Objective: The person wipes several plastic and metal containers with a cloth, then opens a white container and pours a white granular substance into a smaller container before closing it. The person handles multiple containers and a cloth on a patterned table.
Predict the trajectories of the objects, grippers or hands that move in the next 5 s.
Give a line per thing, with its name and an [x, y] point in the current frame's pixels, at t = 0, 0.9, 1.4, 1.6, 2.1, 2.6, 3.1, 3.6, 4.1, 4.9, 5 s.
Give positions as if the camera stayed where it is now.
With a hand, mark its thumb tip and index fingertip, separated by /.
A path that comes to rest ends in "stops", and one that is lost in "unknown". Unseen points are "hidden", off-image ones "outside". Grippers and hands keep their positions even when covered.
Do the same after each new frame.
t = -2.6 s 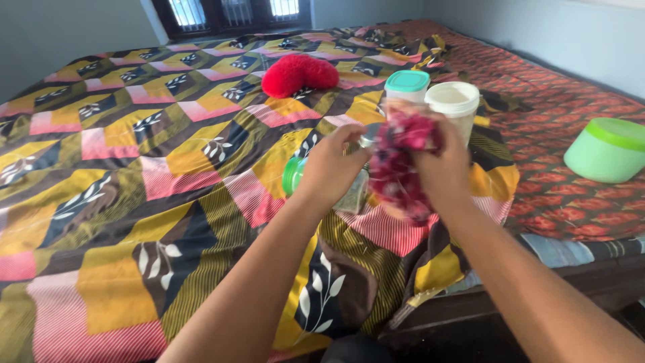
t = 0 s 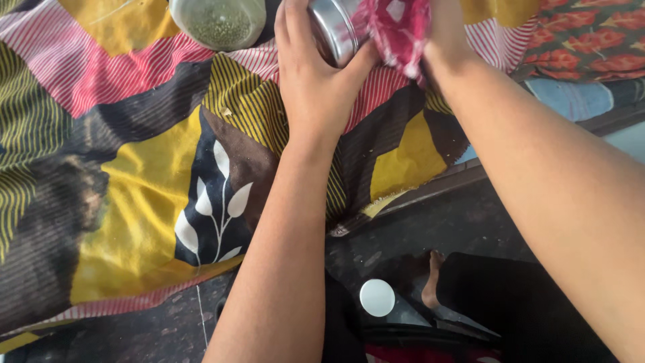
pink floral cloth: [398, 28] outside outside outside outside hidden hidden hidden hidden hidden hidden
small steel canister: [338, 25] outside outside outside hidden outside outside outside stops
left hand: [373, 47]/outside outside outside outside unknown

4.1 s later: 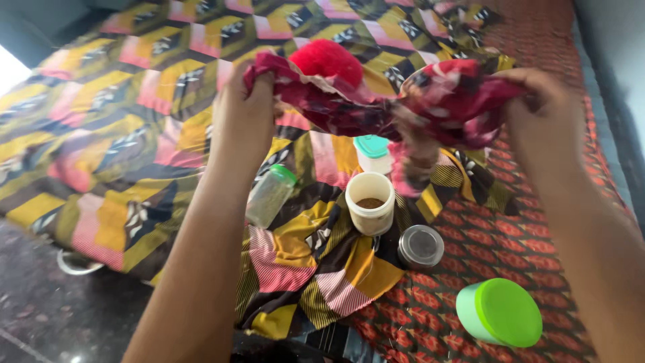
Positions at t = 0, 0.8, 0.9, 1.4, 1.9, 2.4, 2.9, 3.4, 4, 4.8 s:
pink floral cloth: [403, 111] outside outside outside hidden outside outside outside [231, 308] [235, 339]
round white lid: hidden outside outside outside outside outside outside outside outside [195, 319]
left hand: [265, 75]/[271, 80] outside/[65, 316] outside unknown
right hand: [515, 100]/[498, 82] [411, 347]/[333, 299] outside unknown

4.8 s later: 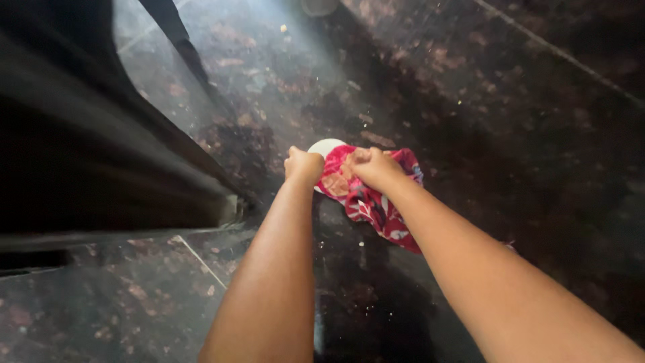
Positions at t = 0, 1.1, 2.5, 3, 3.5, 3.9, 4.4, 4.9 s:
pink floral cloth: [375, 197] [374, 194] hidden hidden hidden hidden hidden outside
round white lid: [326, 153] [339, 226] hidden hidden hidden hidden hidden outside
left hand: [312, 158]/[294, 153] [398, 303]/[397, 271] unknown
right hand: [352, 171]/[354, 162] [440, 217]/[397, 204] unknown

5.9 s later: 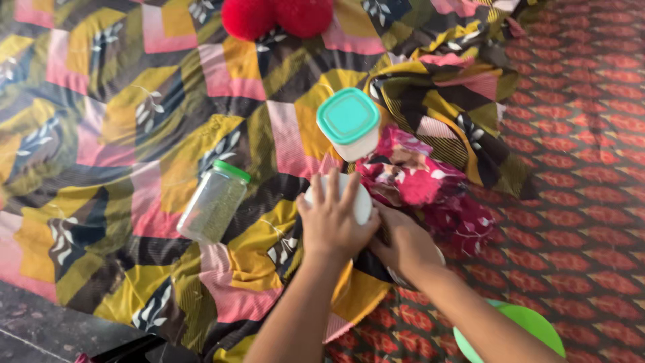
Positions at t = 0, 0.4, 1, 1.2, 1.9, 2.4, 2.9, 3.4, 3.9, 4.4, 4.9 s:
small steel canister: [415, 267] [390, 246] [282, 169] [273, 164] stops
round white lid: [341, 200] [323, 187] [221, 182] [224, 181] [229, 181] [218, 182] [208, 181] [212, 167] [203, 170] [215, 167] [199, 186]
white plastic jar: [345, 217] [330, 197] [236, 190] [238, 189] hidden hidden hidden hidden hidden hidden [227, 198]
green plastic tub with lime lid: [509, 335] [509, 335] [509, 335] [509, 335] [495, 314] [312, 196] [231, 128] [232, 122] [218, 123] [236, 115] [256, 137]
left hand: [375, 211]/[354, 169] [359, 204]/[339, 156] [269, 190]/[239, 147] [270, 185]/[241, 146] [272, 185]/[244, 147] [265, 190]/[236, 153] [256, 185]/[221, 149] [260, 172]/[224, 138] [250, 174]/[214, 143] [262, 171]/[216, 136] [279, 142]/[225, 120]
right hand: [368, 236]/[375, 197] [384, 273]/[397, 212] [289, 203]/[301, 149] [358, 241]/[371, 188] [476, 307]/[518, 255] [324, 219]/[333, 153] [255, 148]/[238, 79] [248, 142]/[234, 91] [240, 150]/[226, 100] [232, 143]/[228, 88] [306, 131]/[298, 105]

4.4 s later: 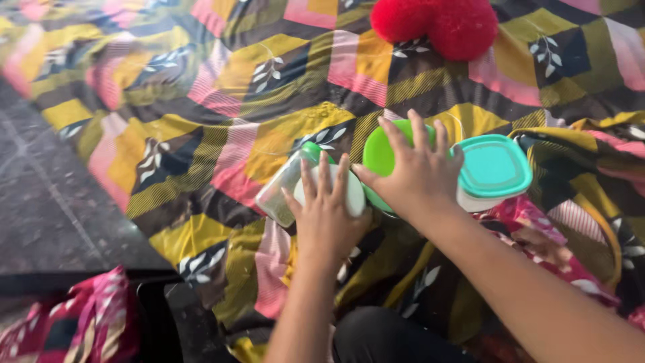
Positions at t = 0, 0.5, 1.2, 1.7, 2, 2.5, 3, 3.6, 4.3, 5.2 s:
pink floral cloth: [539, 242] [539, 242] [508, 315] [587, 343] outside outside outside outside outside outside
round white lid: [330, 194] [305, 204] stops
green plastic tub with lime lid: [396, 161] [380, 181] [452, 198] [502, 202] outside hidden outside outside [614, 143] outside
left hand: [367, 217]/[342, 160] [405, 198]/[361, 150] [462, 194]/[404, 117] [515, 109]/[425, 105] outside unknown
right hand: [357, 176]/[384, 120] [440, 201]/[441, 167] [495, 349]/[481, 298] [592, 317]/[573, 277] outside unknown

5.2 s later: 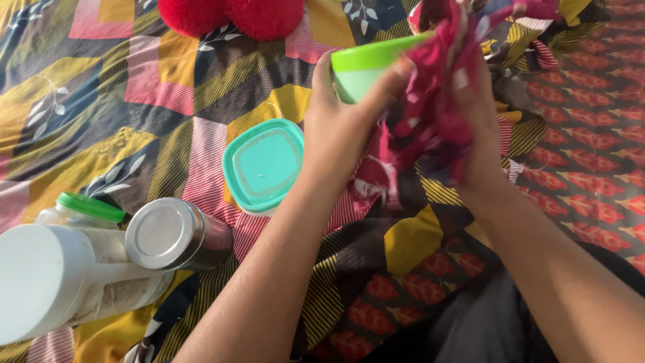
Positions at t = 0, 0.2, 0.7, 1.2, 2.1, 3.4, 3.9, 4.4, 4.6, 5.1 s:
pink floral cloth: [428, 111] [445, 138] [491, 152] [437, 147] [413, 114] [346, 143] [377, 141] [380, 143] [382, 133] [383, 158]
green plastic tub with lime lid: [375, 73] [397, 69] [399, 81] [369, 89] [383, 103] [402, 136] [392, 114] [336, 142] [345, 136] [396, 117]
left hand: [384, 78]/[336, 61] [373, 64]/[350, 56] [356, 57]/[368, 63] [378, 84]/[311, 39] [379, 156]/[379, 94] [398, 94]/[382, 81] [381, 90]/[377, 86] [391, 178]/[372, 138] [389, 151]/[377, 123] [386, 83]/[377, 86]
right hand: [468, 75]/[453, 48] [456, 92]/[421, 89] [440, 116]/[407, 109] [443, 96]/[443, 63] [441, 102]/[427, 96] [390, 141]/[411, 95] [373, 144]/[390, 91] [382, 164]/[372, 134] [389, 175]/[382, 138] [387, 133]/[405, 90]

